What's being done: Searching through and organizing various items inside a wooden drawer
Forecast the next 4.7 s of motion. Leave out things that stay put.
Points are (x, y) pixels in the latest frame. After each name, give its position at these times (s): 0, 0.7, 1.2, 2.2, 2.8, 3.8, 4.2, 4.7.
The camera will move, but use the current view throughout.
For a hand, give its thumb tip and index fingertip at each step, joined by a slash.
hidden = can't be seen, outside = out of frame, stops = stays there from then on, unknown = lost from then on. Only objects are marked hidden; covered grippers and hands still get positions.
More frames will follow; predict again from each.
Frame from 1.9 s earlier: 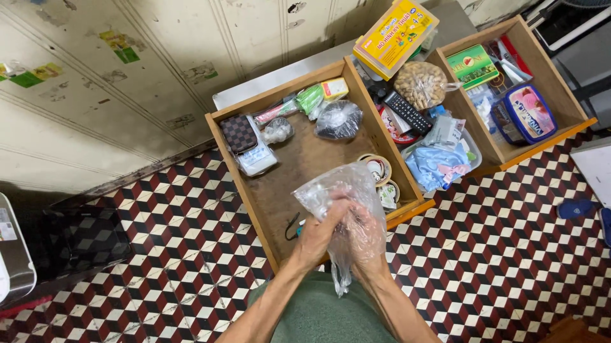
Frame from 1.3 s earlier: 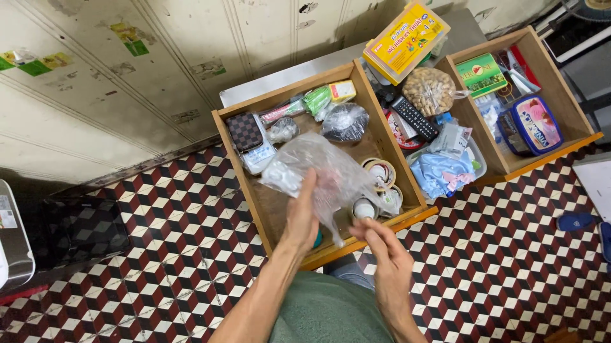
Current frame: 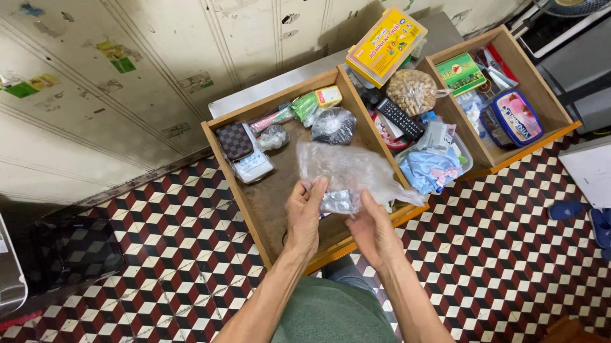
clear plastic bag with pill blister packs: (347, 179) (353, 198) (359, 195) (374, 204) (348, 185) (368, 201) (393, 202) (389, 202)
left hand: (323, 182)/(322, 184) (352, 209)/(352, 206) (346, 207)/(348, 206) (360, 251)/(370, 232) (324, 211)/(325, 214) (337, 224)/(343, 215) (345, 226)/(354, 218) (345, 225)/(354, 221)
right hand: (363, 188)/(354, 189) (358, 198)/(360, 195) (430, 188)/(423, 177) (373, 206)/(370, 196) (384, 206)/(373, 185) (448, 180)/(437, 169) (366, 216)/(358, 206) (366, 202)/(366, 201)

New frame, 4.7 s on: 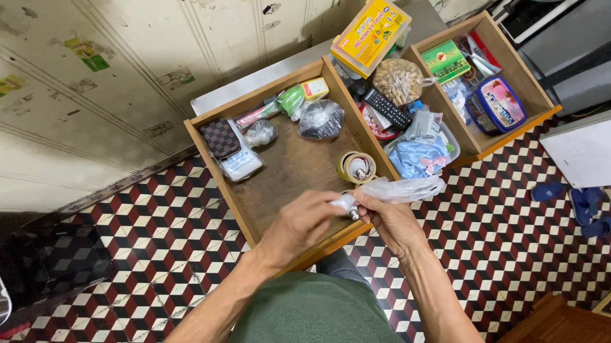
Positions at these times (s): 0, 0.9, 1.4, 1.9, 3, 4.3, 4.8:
clear plastic bag with pill blister packs: (377, 193) (345, 215) (335, 193) (320, 187) (322, 179) (319, 217) (327, 212)
left hand: (334, 219)/(342, 215) (335, 196)/(347, 198) (322, 197)/(325, 209) (307, 184)/(317, 191) (319, 176)/(330, 179) (310, 219)/(311, 221) (314, 208)/(316, 203)
right hand: (354, 195)/(354, 193) (334, 233)/(331, 213) (348, 206)/(350, 206) (383, 201)/(395, 189) (332, 226)/(343, 198) (326, 216)/(316, 211) (333, 196)/(324, 191)

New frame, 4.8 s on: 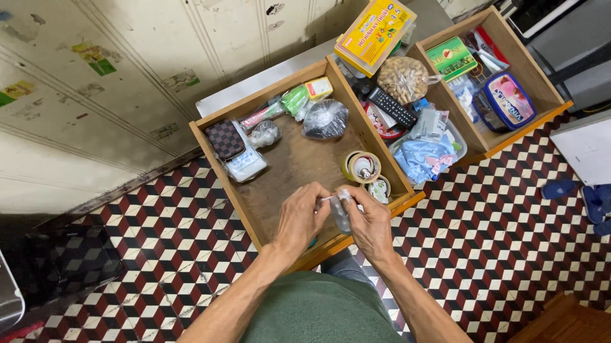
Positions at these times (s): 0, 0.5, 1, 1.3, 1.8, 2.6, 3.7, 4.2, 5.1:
clear plastic bag with pill blister packs: (339, 212) (344, 218) (352, 227) (355, 224) (346, 189) (327, 208) (331, 208) (328, 200) (311, 126)
left hand: (326, 207)/(328, 202) (325, 214)/(327, 213) (342, 215)/(335, 221) (340, 214)/(333, 219) (330, 209)/(325, 205) (329, 228)/(318, 215) (332, 227)/(323, 215) (333, 216)/(322, 204) (308, 133)/(308, 124)
right hand: (345, 195)/(336, 191) (343, 196)/(336, 192) (337, 201)/(333, 202) (339, 203)/(331, 210) (337, 208)/(339, 197) (333, 231)/(332, 227) (339, 225)/(347, 215) (334, 222)/(337, 207) (313, 123)/(313, 125)

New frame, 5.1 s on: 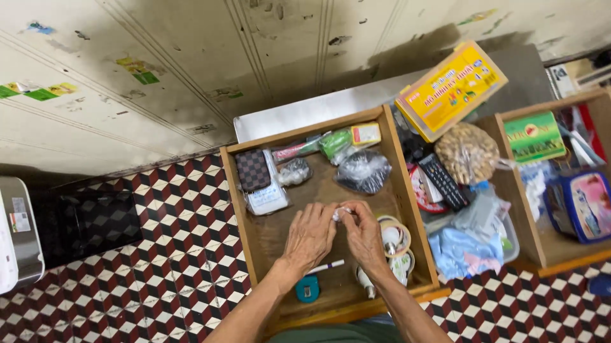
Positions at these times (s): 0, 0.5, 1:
clear plastic bag with pill blister packs: (339, 214) (330, 157) (328, 165)
left hand: (333, 223)/(336, 210) (327, 175)/(328, 152) (316, 174)/(318, 167)
right hand: (343, 212)/(341, 213) (345, 190)/(340, 176) (338, 187)/(330, 176)

